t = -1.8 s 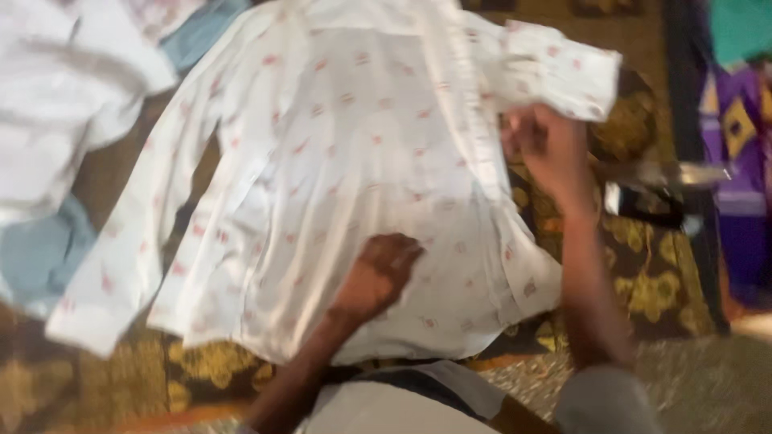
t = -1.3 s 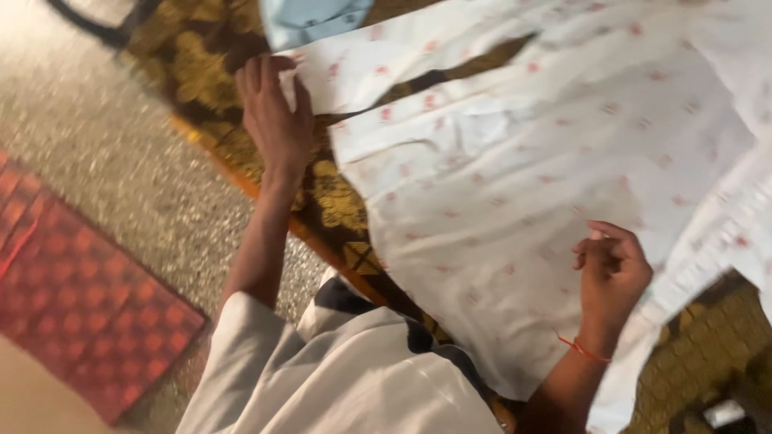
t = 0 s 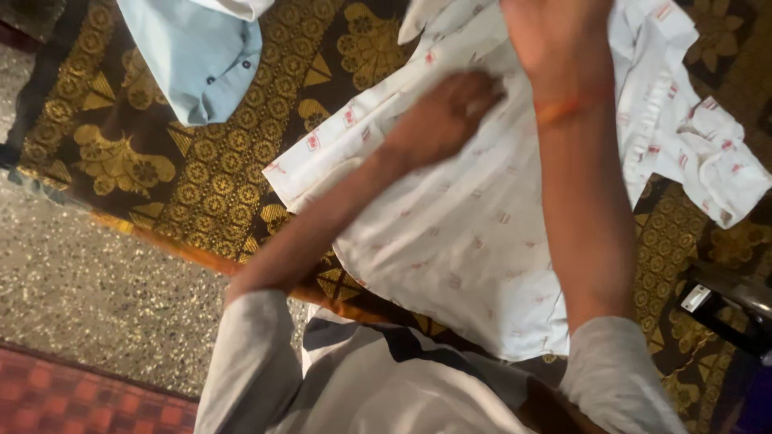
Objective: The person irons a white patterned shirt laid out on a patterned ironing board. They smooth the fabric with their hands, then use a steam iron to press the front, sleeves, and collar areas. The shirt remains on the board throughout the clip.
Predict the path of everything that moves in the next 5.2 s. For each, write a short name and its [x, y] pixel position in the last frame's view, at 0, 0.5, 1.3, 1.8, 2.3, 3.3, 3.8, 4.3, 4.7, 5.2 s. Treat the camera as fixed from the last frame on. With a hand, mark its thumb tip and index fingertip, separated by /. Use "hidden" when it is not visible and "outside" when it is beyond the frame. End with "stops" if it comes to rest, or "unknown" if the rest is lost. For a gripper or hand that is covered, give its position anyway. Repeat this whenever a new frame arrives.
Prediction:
white shirt with red print: [482, 181] [479, 170] [475, 157] [477, 153] [527, 162] [581, 120] [581, 120] [581, 120] [520, 226] [528, 256]
plain white garment: [229, 6] [229, 6] [229, 6] [229, 6] [229, 6] outside outside outside stops

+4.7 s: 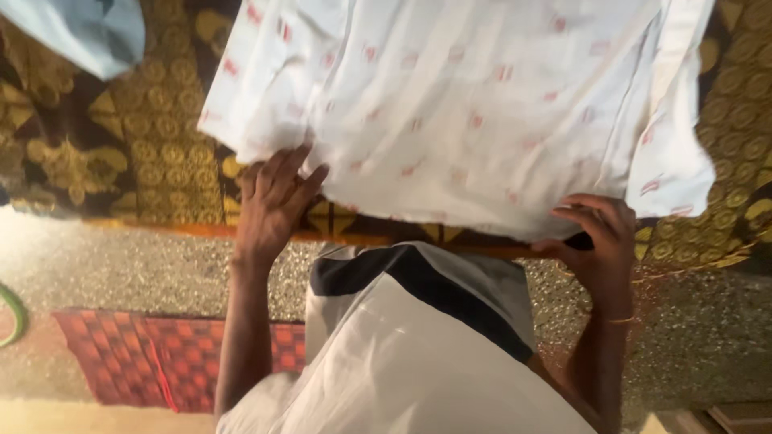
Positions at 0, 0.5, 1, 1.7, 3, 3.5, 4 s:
white shirt with red print: [458, 66] [468, 98] [485, 96] [508, 27] outside outside outside
left hand: [311, 186]/[316, 168] [314, 183]/[315, 180] [336, 197]/[330, 186] outside outside unknown
right hand: [539, 237]/[561, 209] [559, 228]/[570, 225] [549, 251]/[564, 236] [660, 96]/[664, 84] outside outside outside

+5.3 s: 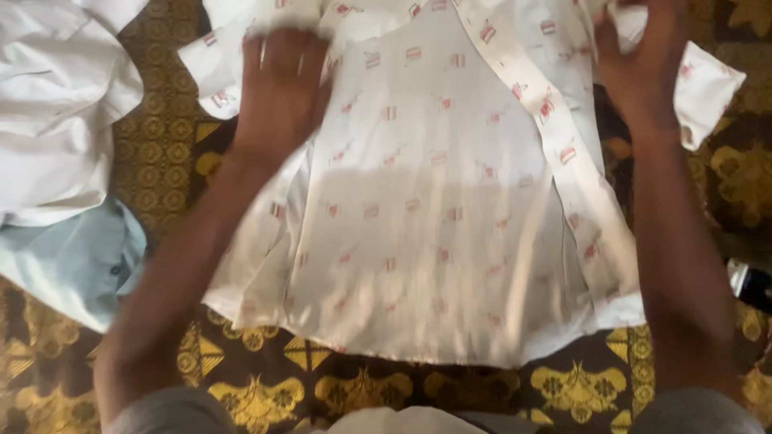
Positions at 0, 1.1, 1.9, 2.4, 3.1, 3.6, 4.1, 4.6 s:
white shirt with red print: [428, 157] [411, 275] [449, 294] [450, 296] [445, 309] [444, 314] [448, 313] [421, 328]
left hand: [324, 80]/[317, 51] [199, 372]/[201, 373] [336, 395]/[311, 375] [326, 366]/[310, 362] [321, 387]/[304, 378] [324, 379]/[314, 376] [391, 346]/[388, 349] [223, 396]/[217, 390]

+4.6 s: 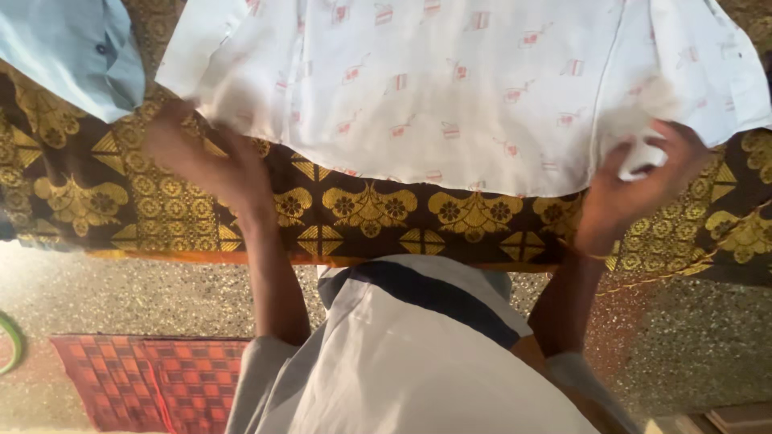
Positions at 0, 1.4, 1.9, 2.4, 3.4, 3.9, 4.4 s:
white shirt with red print: [452, 72] [456, 89] [466, 75] [466, 75] [436, 96] [396, 105] [406, 107]
left hand: [205, 115]/[196, 107] [443, 205]/[463, 193] [541, 264]/[586, 236] [575, 231]/[620, 215] [272, 168]/[261, 173] [275, 158]/[248, 161] [281, 162]/[238, 162]
right hand: [640, 137]/[655, 128] [527, 216]/[541, 202] unknown

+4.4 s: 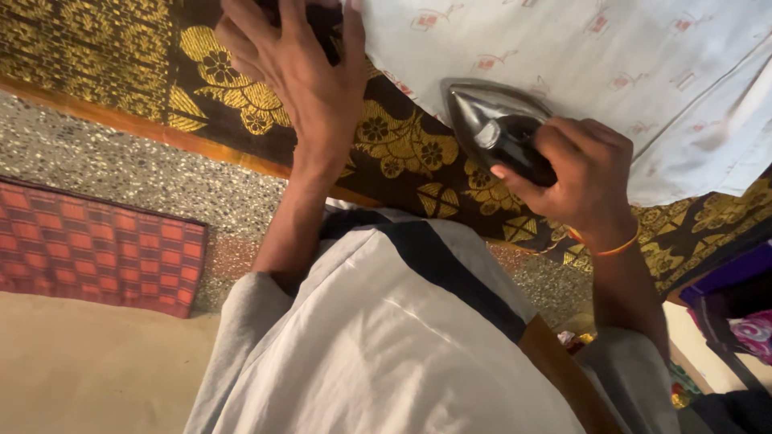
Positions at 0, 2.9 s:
white shirt with red print: [579, 60] [620, 49]
black and chrome iron: [504, 135] [490, 105]
left hand: [352, 13]/outside [380, 13]/[366, 2]
right hand: [493, 167]/[541, 152] [472, 136]/[517, 113]

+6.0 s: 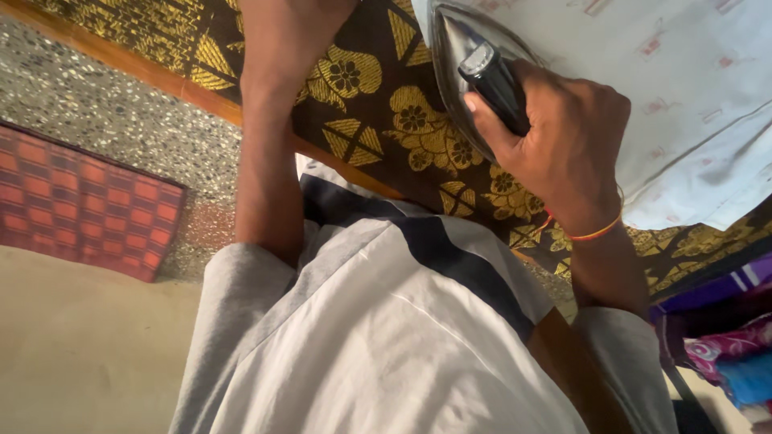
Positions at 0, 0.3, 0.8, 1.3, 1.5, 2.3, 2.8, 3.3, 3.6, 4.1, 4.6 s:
white shirt with red print: hidden hidden hidden [672, 93] [672, 93] [672, 93] [672, 93] [672, 93] [716, 100] [731, 89] [748, 90]
black and chrome iron: [489, 78] [497, 92] [509, 114] [515, 114] [520, 121] [570, 155] [589, 107] [563, 113] [548, 107] [573, 82] [592, 115]
right hand: [474, 96]/[503, 91] [482, 112]/[518, 114] [491, 130]/[523, 128] [497, 135]/[532, 142] [500, 138]/[532, 146] [545, 161]/[545, 179] [488, 173]/[558, 114] [545, 199]/[536, 191] [572, 192]/[576, 185] [569, 191]/[574, 187] [572, 194]/[579, 190]

